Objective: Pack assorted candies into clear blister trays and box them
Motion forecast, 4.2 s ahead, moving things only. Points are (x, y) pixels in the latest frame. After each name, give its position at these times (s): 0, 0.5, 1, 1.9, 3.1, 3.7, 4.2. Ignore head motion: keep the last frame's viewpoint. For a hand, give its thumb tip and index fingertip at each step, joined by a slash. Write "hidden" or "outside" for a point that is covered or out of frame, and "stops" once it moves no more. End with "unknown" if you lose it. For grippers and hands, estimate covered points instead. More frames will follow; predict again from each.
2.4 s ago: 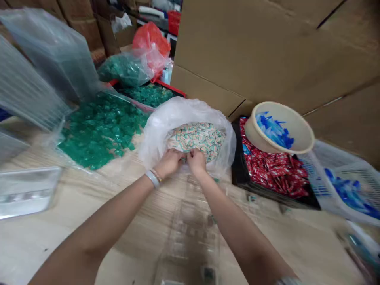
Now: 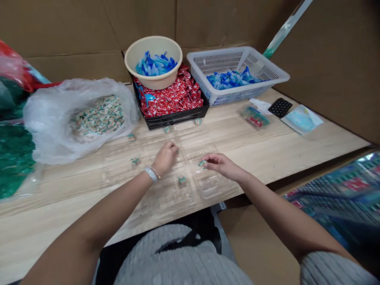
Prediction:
small stack of green-white candies: (202, 164) (226, 163) (225, 165) hidden hidden hidden hidden
left hand: (177, 152)/(179, 153) (183, 164)/(179, 150) (220, 180)/(220, 167) (146, 137)/(149, 134) (108, 127)/(110, 128) (98, 126)/(103, 125) (98, 128)/(103, 124)
right hand: (205, 164)/(203, 162) (230, 165)/(223, 166) (229, 164)/(224, 162) (180, 139)/(180, 143) (118, 121)/(120, 122) (122, 122)/(122, 123) (107, 125)/(104, 126)

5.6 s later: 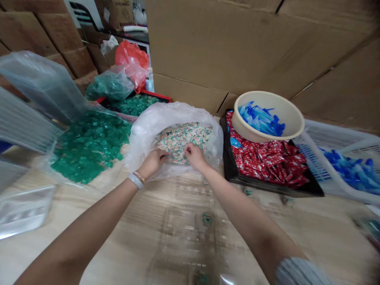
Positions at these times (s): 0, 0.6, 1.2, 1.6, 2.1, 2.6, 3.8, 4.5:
small stack of green-white candies: hidden hidden hidden hidden (164, 159) (167, 159) (343, 255) (352, 268)
left hand: (166, 157)/(170, 155) (179, 159)/(182, 156) (166, 161)/(170, 160) (165, 161)/(169, 154) (165, 161)/(167, 160) (166, 161)/(169, 161) (184, 150)/(177, 140) (174, 146)/(170, 142)
right hand: (185, 152)/(182, 153) (183, 156)/(181, 152) (174, 155)/(176, 155) (175, 152)/(175, 154) (169, 158)/(166, 160) (171, 161)/(168, 157) (334, 256)/(322, 250) (311, 214)/(305, 218)

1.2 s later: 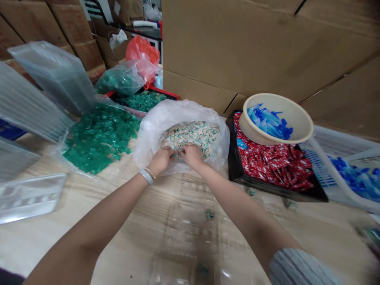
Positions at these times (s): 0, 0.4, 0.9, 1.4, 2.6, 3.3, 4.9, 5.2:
small stack of green-white candies: hidden hidden (172, 155) (175, 155) (344, 260) (354, 271) hidden hidden
left hand: (173, 157)/(176, 157) (172, 157)/(176, 151) (172, 157)/(173, 157) (173, 157)/(176, 157) (191, 147)/(185, 137) (182, 143)/(179, 139) (186, 164)/(184, 144) (188, 166)/(184, 144)
right hand: (181, 152)/(182, 152) (182, 149)/(182, 151) (175, 154)/(173, 156) (177, 157)/(174, 153) (335, 260)/(323, 254) (317, 218)/(310, 221) (211, 107)/(213, 110) (205, 115)/(206, 111)

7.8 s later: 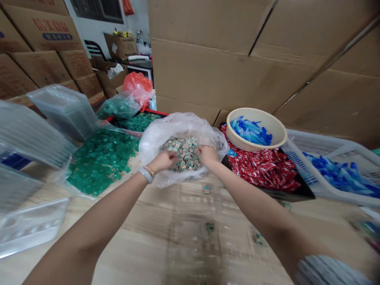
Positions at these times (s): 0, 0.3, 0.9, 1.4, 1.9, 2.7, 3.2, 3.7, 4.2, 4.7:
red candy packet: hidden hidden hidden hidden hidden hidden (293, 199) (271, 204) stops
red candy packet: hidden hidden hidden hidden hidden hidden (318, 212) (325, 231) (296, 252) (296, 252)
red candy packet: hidden hidden hidden hidden hidden hidden (246, 170) (230, 190) (231, 189) (230, 196)
red candy packet: hidden hidden hidden hidden hidden hidden (261, 184) (235, 196) (239, 199) (240, 228)
left hand: (178, 161)/(179, 163) (177, 156)/(176, 156) (183, 117)/(197, 127) (186, 195)/(188, 179) outside/(209, 260) (278, 173)/(272, 161) (286, 180)/(275, 176) (241, 201)/(245, 201) (243, 193)/(243, 189) (245, 224)/(246, 222)
right hand: (196, 151)/(195, 153) (188, 157)/(185, 154) (189, 122)/(181, 124) (230, 169)/(227, 170) outside (282, 172)/(279, 167) (326, 204)/(317, 205) (339, 238)/(333, 232) (291, 225)/(281, 214) (262, 211)/(251, 201)

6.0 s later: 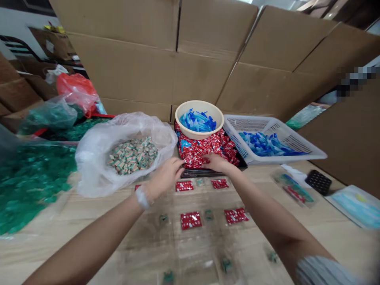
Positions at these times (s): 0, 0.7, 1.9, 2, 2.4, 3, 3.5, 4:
red candy packet: hidden hidden (155, 227) (162, 267) (198, 265) (249, 255) (248, 265) (251, 270)
red candy packet: hidden hidden (135, 277) (124, 272) (170, 260) outside stops
red candy packet: hidden hidden (117, 274) (100, 276) (172, 256) (211, 277) (203, 275) (203, 275)
red candy packet: hidden hidden hidden hidden hidden hidden (208, 264) (208, 162)
left hand: (181, 172)/(183, 166) (199, 150)/(198, 146) outside outside outside/(178, 279) outside/(208, 283) (213, 276)/(210, 271) (211, 164)/(211, 163)
right hand: (200, 164)/(200, 157) (214, 151)/(218, 152) (152, 257)/(149, 257) outside outside (274, 273)/(270, 256) (270, 272)/(260, 257) (240, 230)/(234, 218)

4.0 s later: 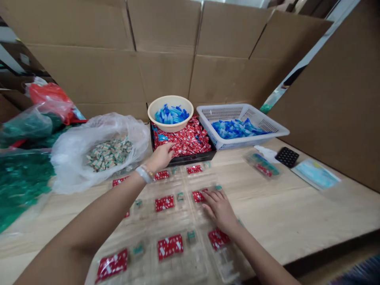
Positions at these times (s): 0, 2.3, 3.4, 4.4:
bunch of blue candy tubes: hidden (268, 123) (204, 181) (224, 225)
bunch of blue candy tubes: hidden hidden (174, 179) (182, 238)
blue candy tube: hidden hidden (172, 176) (166, 193)
right hand: (203, 204)/(200, 195) (264, 120)/(262, 118) (213, 179)/(205, 179) (232, 216)/(219, 209)

